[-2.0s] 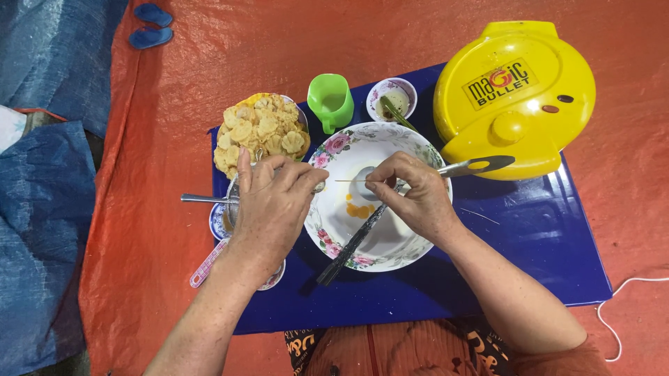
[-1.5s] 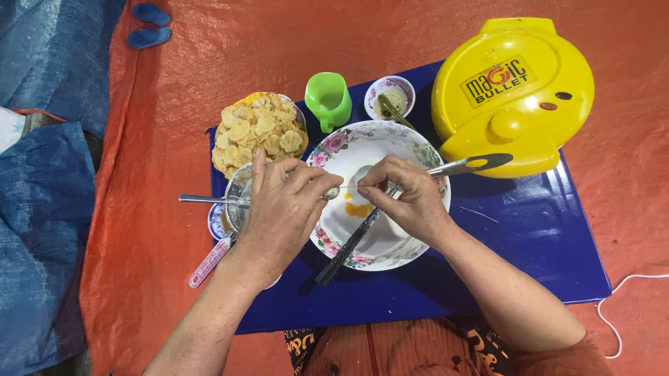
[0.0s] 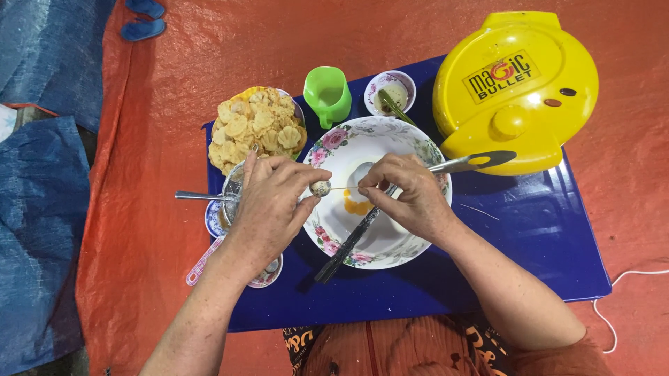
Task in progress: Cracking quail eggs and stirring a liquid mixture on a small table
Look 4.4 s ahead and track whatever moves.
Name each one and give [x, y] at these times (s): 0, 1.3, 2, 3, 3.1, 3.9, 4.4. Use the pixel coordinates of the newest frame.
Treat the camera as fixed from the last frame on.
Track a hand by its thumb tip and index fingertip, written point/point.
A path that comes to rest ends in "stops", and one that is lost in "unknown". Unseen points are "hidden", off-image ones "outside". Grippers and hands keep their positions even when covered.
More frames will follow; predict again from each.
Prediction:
speckled quail egg: [321, 188] [328, 190] [323, 194] [280, 217] [253, 238] [237, 271] [240, 272]
thin wooden toothpick: [346, 188] [347, 190] [353, 176] hidden hidden [376, 169] [375, 170]
left hand: [317, 200]/[329, 176] [323, 199]/[337, 179] [320, 204]/[334, 182] [284, 227]/[289, 203] [260, 251]/[257, 226] [247, 275]/[235, 263] [252, 273]/[242, 265]
right hand: [360, 189]/[363, 189] [359, 192]/[361, 191] [368, 179]/[368, 179] [372, 178]/[370, 175] [373, 178]/[367, 177] [391, 170]/[388, 174] [390, 170]/[387, 176]

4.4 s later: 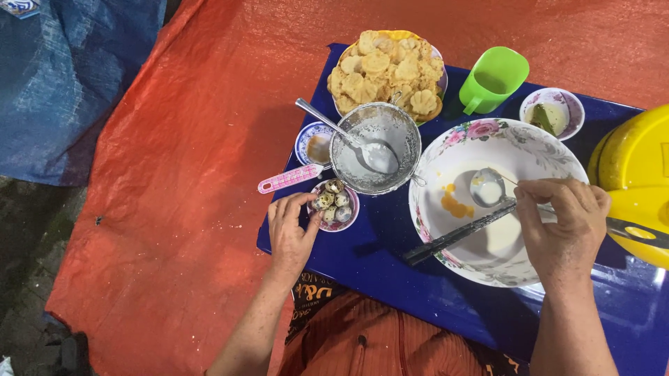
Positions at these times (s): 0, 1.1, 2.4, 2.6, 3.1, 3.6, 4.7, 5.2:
thin wooden toothpick: [508, 180] hidden [292, 146] [289, 148] [284, 152] [289, 156] stops
left hand: [323, 211]/[316, 198] [414, 289]/[429, 274] [291, 149]/[291, 152] [294, 146]/[290, 150] [274, 154]/[274, 158] [288, 173]/[283, 145] [270, 217]/[272, 203] [272, 232]/[266, 207]
right hand: [524, 189]/[523, 193] [504, 208]/[511, 214] [537, 313]/[539, 313] [531, 310]/[532, 310] stops

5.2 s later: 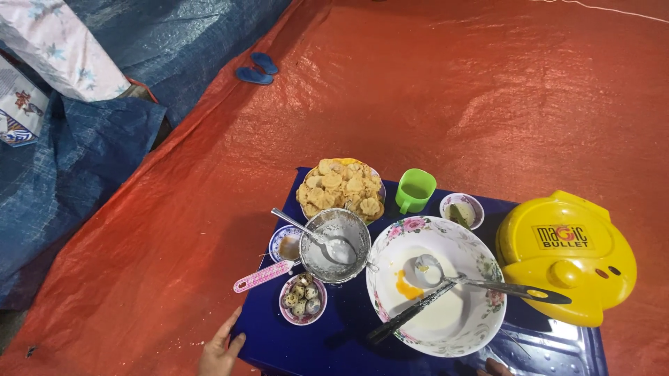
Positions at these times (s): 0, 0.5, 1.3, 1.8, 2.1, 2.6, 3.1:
metal ladle with black handle: [487, 284] [487, 284] [487, 284] [487, 284] [482, 284] [451, 269] [488, 294]
pair of black chopsticks: [414, 309] [414, 309] [419, 315] [419, 312] [384, 320] [376, 331] [366, 309]
left hand: [244, 335]/[238, 309] [315, 362]/[320, 343] [392, 364]/[395, 324] [389, 341]/[396, 328] [369, 339]/[374, 323] [364, 349]/[371, 342] [349, 335]/[357, 325]

